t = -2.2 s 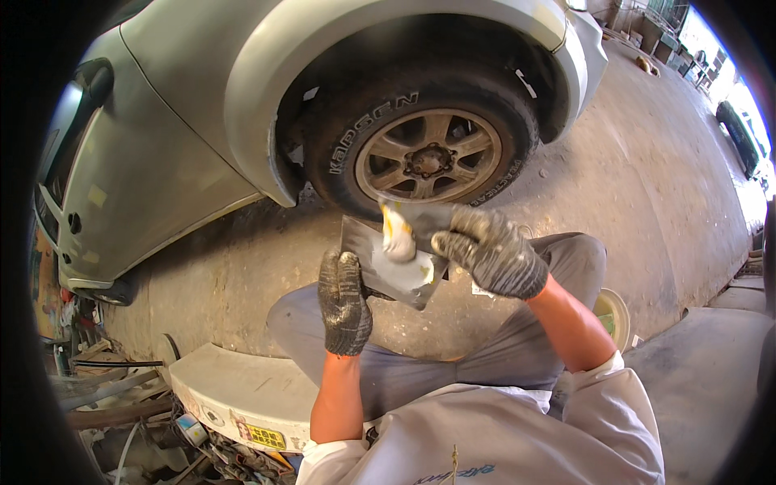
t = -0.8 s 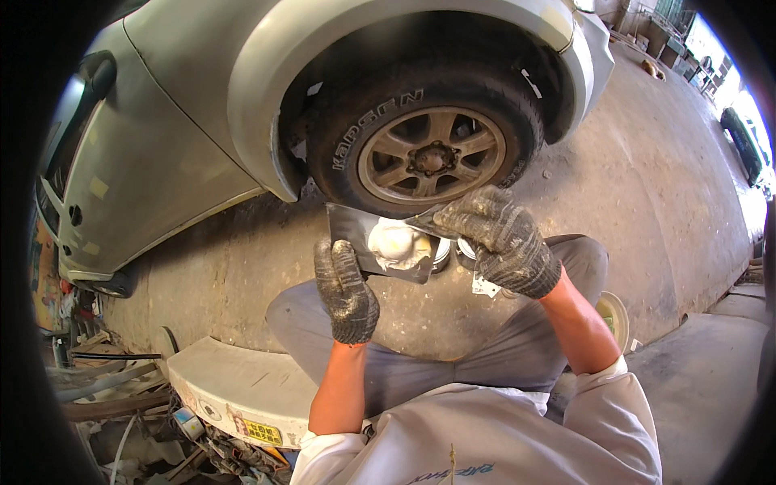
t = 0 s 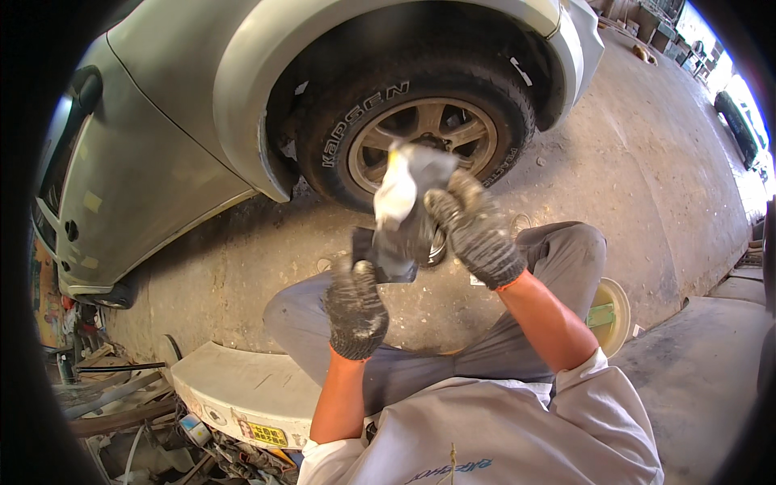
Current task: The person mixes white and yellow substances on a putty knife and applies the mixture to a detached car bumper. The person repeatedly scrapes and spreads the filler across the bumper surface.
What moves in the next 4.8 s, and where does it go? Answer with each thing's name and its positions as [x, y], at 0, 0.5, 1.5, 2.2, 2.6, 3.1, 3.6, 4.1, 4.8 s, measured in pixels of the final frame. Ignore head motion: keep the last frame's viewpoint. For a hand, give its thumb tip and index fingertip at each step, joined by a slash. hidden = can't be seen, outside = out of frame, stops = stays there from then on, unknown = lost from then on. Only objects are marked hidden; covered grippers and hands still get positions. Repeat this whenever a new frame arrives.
metal putty scraper with filler: [383, 261] [355, 255] [344, 245] [369, 261] [368, 237] [370, 234] [361, 242] [349, 232] [344, 246]
metal putty scraper: [416, 200] [414, 246] [406, 248] [399, 237] [401, 255] [394, 248] [413, 217] [399, 235] [421, 238]
left hand: [368, 272]/[361, 261] [332, 275]/[315, 252] [323, 267]/[310, 260] [334, 270]/[329, 255] [352, 270]/[338, 248] [353, 255]/[353, 252] [333, 262]/[316, 252] [353, 267]/[331, 240] [323, 263]/[313, 240]
right hand: [436, 197]/[436, 189] [435, 241]/[427, 223] [419, 240]/[431, 234] [430, 249]/[417, 231] [447, 268]/[413, 243] [436, 262]/[409, 240] [451, 247]/[434, 211] [408, 227]/[412, 221] [454, 275]/[432, 234]

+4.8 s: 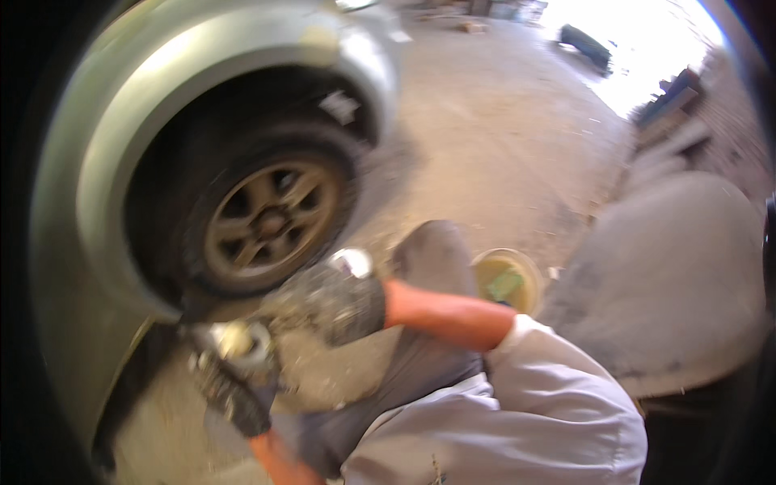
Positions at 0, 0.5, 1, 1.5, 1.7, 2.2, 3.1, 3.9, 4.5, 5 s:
metal putty scraper with filler: [228, 344] [338, 337] [269, 330] [242, 329] [246, 322] [264, 344] [237, 323] [231, 333] [261, 344] [225, 327]
metal putty scraper: [263, 318] [279, 289] [302, 297] [288, 315] [275, 302] [254, 308] [252, 324] [279, 319] [244, 290] [248, 334]
left hand: [218, 366]/[202, 349] [291, 342]/[287, 329] [239, 348]/[233, 337] [250, 360]/[235, 349] [264, 355]/[255, 339] [230, 366]/[222, 355] [243, 362]/[219, 341] [233, 366]/[212, 354] [227, 364]/[220, 352] [232, 364]/[208, 349]
right hand: [306, 336]/[270, 310] [291, 288]/[269, 288] [301, 290]/[290, 281] [294, 299]/[300, 290] [277, 287]/[284, 274] [281, 314]/[262, 299] [292, 326]/[259, 316] [285, 302]/[286, 304] [257, 295]/[245, 273] [290, 331]/[254, 327]

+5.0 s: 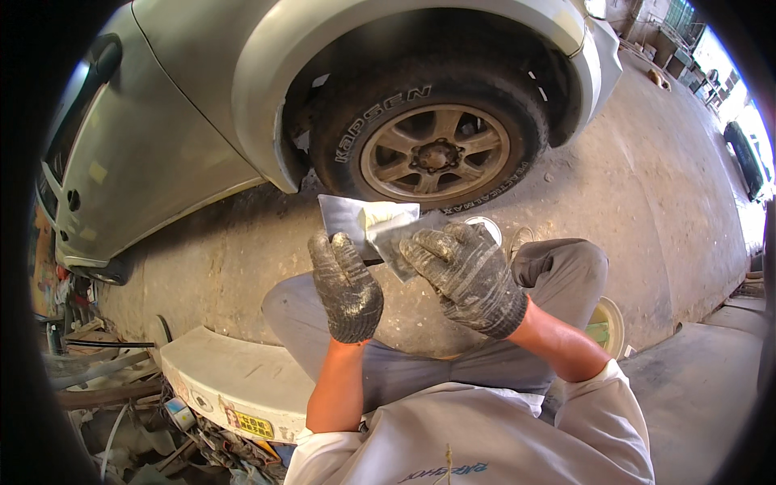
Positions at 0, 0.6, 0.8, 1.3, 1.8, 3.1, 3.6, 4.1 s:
metal putty scraper with filler: [366, 226] [375, 233] [385, 242] [359, 233] [339, 225] [360, 238] [369, 237] [375, 244]
metal putty scraper: [403, 246] [406, 241] [413, 222] [427, 245] [427, 240] [405, 230] [417, 235] [408, 228]
left hand: [348, 263]/[336, 236] [352, 255]/[347, 236] [349, 249]/[345, 232] [340, 265]/[328, 244] [323, 262]/[303, 239] [337, 278]/[329, 245] [349, 271]/[340, 243] [344, 267]/[331, 245]
right hand: [446, 266]/[417, 244] [450, 255]/[428, 225] [453, 243]/[430, 216] [446, 233]/[447, 231] [445, 228]/[445, 236] [446, 257]/[420, 234] [440, 264]/[412, 237] [450, 249]/[426, 223]

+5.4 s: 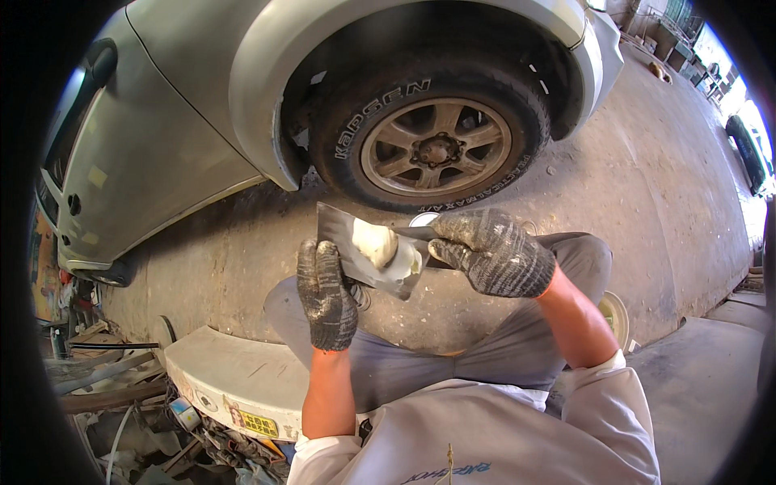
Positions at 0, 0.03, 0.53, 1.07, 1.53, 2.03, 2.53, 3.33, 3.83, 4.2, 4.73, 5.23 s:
metal putty scraper with filler: [367, 252] [365, 250] [365, 229] [384, 241] [343, 229] [369, 230] [379, 258] [366, 233] [370, 239] [335, 233] [363, 236] [360, 250]
metal putty scraper: [417, 238] [419, 240] [402, 229] [409, 214] [436, 218] [407, 227] [402, 216] [401, 235] [398, 222] [431, 208] [401, 224] [413, 238]
left hand: [346, 262]/[327, 239] [344, 261]/[325, 238] [350, 263]/[340, 238] [350, 260]/[341, 235] [328, 258]/[305, 241] [372, 274]/[372, 246] [334, 261]/[332, 247] [352, 259]/[328, 240] [339, 251]/[329, 234] [315, 263]/[298, 245] [367, 281]/[366, 252] [313, 255]/[310, 239]
right hand: [438, 245]/[432, 225] [441, 244]/[432, 221] [437, 256]/[417, 229] [447, 238]/[420, 212] [452, 217]/[449, 206] [423, 211]/[432, 220] [426, 230]/[418, 207] [430, 259]/[410, 231] [449, 242]/[417, 215] [453, 216]/[447, 205] [418, 211]/[426, 215] [437, 249]/[424, 225]

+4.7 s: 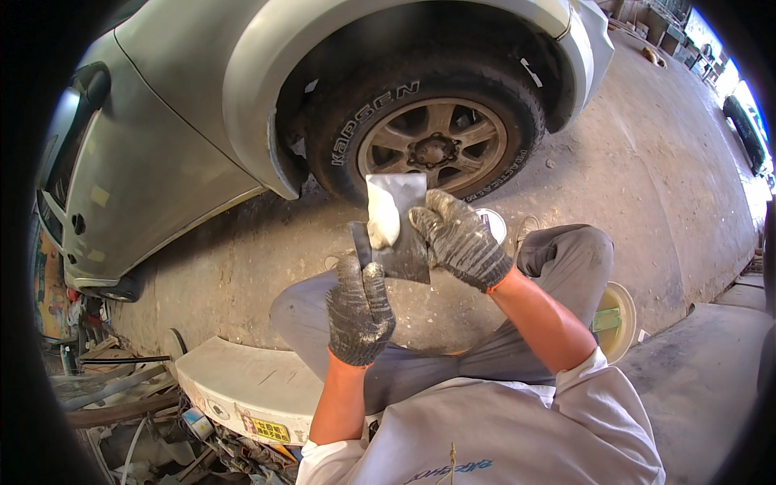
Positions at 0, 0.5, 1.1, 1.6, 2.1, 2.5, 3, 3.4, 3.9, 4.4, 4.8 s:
metal putty scraper with filler: [360, 241] [360, 255] [362, 234] [376, 243] [340, 233] [363, 229] [366, 255] [357, 235] [362, 236] [345, 242] [354, 240]
metal putty scraper: [398, 227] [408, 241] [393, 250] [395, 222] [425, 226] [403, 230] [402, 233] [393, 252] [388, 253] [446, 201] [408, 247]
left hand: [367, 285]/[364, 257] [313, 263]/[310, 247] [345, 272]/[330, 244] [337, 255]/[326, 236] [325, 263]/[296, 250] [370, 273]/[369, 248] [320, 261]/[319, 247] [342, 273]/[327, 244] [343, 265]/[337, 250] [319, 262]/[298, 252] [343, 271]/[327, 256]
right hand: [413, 213]/[422, 217] [432, 250]/[419, 228] [434, 267]/[409, 244] [442, 241]/[412, 215] [443, 221]/[446, 222] [421, 218]/[427, 216] [433, 248]/[420, 224] [438, 265]/[404, 243] [434, 265]/[407, 240] [461, 220]/[447, 198] [422, 243]/[428, 241]

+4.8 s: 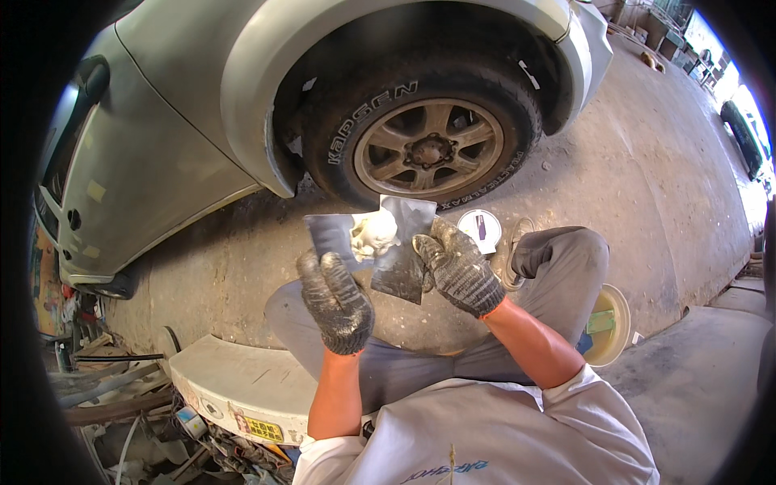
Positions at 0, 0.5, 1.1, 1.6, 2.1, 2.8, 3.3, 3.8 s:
metal putty scraper with filler: [349, 239] [364, 263] [376, 259] [351, 248] [371, 251] [367, 245] [439, 276] [353, 263]
metal putty scraper: [404, 247] [419, 171] [417, 199] [419, 251] [423, 232] [425, 249] [442, 238] [449, 227]
left hand: [338, 270]/[322, 255] [330, 266]/[338, 268] [331, 261]/[323, 247] [312, 254]/[306, 243] [337, 257]/[334, 247] [326, 241]/[330, 238] [392, 264]/[398, 257] [324, 274]/[312, 259]
right hand: [417, 243]/[424, 242] [430, 194]/[430, 170] [435, 209]/[443, 208] [443, 255]/[436, 234] [453, 238]/[448, 221] [459, 262]/[430, 240] [443, 245]/[424, 225] [449, 240]/[448, 232]

